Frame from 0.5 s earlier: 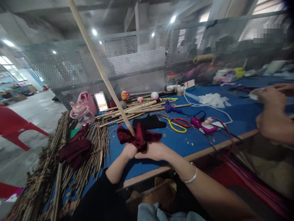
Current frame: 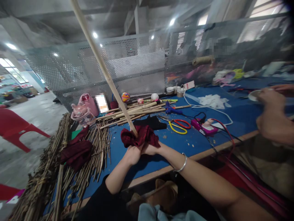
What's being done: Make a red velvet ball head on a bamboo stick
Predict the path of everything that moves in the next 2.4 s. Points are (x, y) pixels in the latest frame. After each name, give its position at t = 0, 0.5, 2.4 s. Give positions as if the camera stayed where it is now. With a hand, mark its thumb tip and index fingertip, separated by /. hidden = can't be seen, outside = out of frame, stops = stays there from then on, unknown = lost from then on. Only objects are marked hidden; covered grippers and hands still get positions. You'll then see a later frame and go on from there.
bamboo stick with red velvet head: (138, 137) hidden (150, 132)

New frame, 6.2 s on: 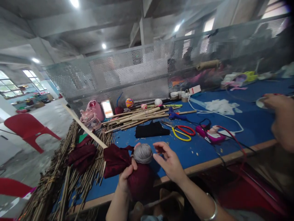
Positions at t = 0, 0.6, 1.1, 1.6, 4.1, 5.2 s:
bamboo stick with red velvet head: (123, 162) (121, 160) (118, 164) (119, 163) (123, 152) (123, 149)
grey yarn ball: (143, 153) (141, 153) (141, 156) (143, 160) (137, 108) (137, 108)
left hand: (130, 163)/(134, 169) (127, 162)/(130, 167) (123, 168)/(127, 175) (123, 171)/(126, 176) (130, 141)/(135, 140) (131, 138)/(137, 136)
right hand: (156, 154)/(154, 148) (152, 157)/(150, 157) (158, 158)/(158, 161) (184, 144)/(179, 137) (135, 171)/(139, 177) (152, 186)/(173, 197)

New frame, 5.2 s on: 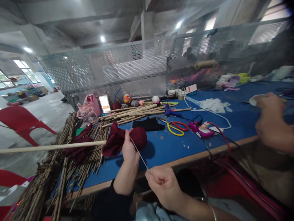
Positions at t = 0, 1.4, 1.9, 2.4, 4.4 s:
bamboo stick with red velvet head: (120, 141) hidden hidden (136, 146) hidden
right hand: (146, 172)/(164, 182) (159, 128)/(168, 144) (141, 177)/(145, 187) (153, 148)/(158, 156) (145, 168)/(156, 181)

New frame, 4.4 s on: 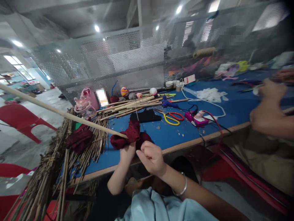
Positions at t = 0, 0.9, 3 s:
bamboo stick with red velvet head: hidden (124, 137) (115, 126)
right hand: (140, 154)/(150, 165) (142, 128)/(134, 125) (134, 142)/(140, 148)

